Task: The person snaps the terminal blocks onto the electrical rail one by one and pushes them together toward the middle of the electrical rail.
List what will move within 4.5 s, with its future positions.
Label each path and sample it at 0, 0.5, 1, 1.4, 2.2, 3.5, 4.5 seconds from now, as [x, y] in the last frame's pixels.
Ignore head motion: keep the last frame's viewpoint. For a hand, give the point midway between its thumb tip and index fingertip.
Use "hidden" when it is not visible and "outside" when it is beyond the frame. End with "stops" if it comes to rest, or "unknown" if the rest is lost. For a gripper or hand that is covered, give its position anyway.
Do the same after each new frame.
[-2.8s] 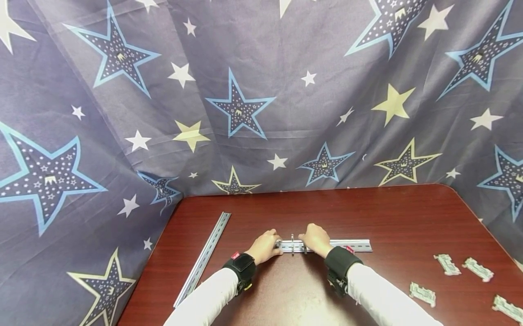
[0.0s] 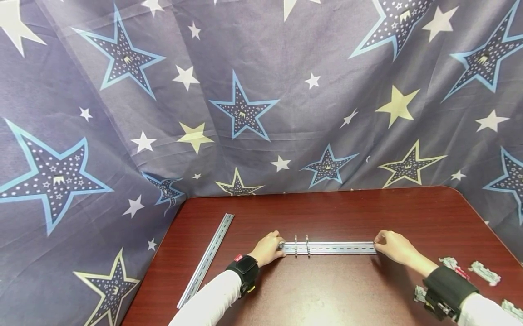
right hand: [364, 243] [383, 252] [396, 265] [400, 275] [399, 285] [402, 288] [407, 291]

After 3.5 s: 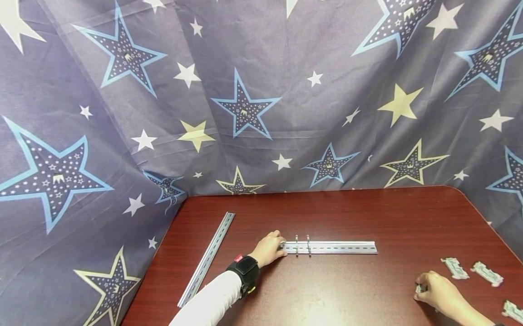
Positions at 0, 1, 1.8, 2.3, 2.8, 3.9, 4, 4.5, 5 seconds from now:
grey terminal block: [428, 297] [428, 298] [427, 299] [424, 297] [420, 295] [378, 265] [375, 262] [363, 254] [350, 249]

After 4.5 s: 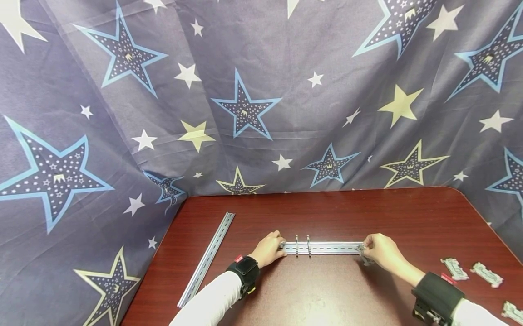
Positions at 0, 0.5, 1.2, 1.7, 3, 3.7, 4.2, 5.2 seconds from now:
grey terminal block: [364, 254] [350, 249] [336, 245] [326, 246] [319, 247] stops
right hand: [354, 250] [341, 244] [328, 240] [320, 241] [311, 243] [311, 242] [311, 238] [307, 233]

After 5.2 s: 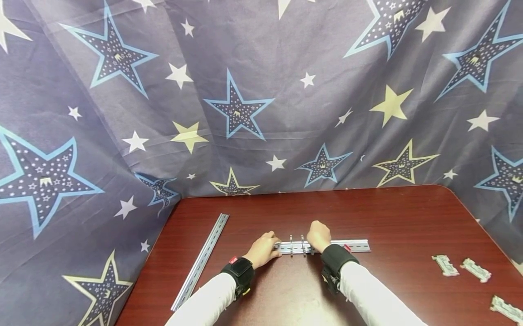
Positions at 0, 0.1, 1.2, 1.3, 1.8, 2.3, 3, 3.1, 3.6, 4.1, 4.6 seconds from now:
right hand: [301, 233] [301, 233] [302, 235] [304, 234] [313, 231] [321, 230] [336, 238] [337, 239] [340, 245] stops

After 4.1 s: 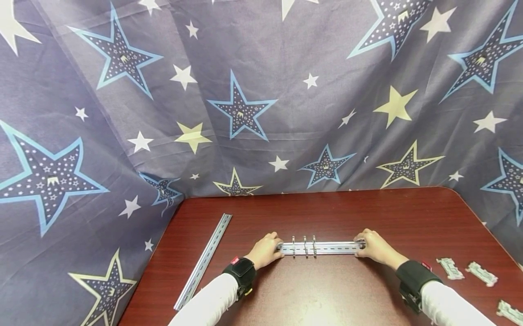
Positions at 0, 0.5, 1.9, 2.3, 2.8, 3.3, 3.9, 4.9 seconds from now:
left hand: [273, 249] [272, 247] [304, 240] [306, 242] [306, 243] [310, 244] [313, 244] [315, 241]

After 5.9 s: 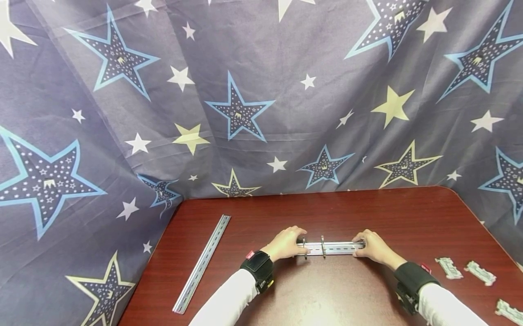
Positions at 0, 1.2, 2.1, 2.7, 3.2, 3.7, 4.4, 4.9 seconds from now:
grey terminal block: [305, 247] [308, 248] [315, 247] stops
left hand: [297, 241] [299, 244] [307, 244] [309, 243] [311, 243] [304, 239] [289, 239] [285, 243]

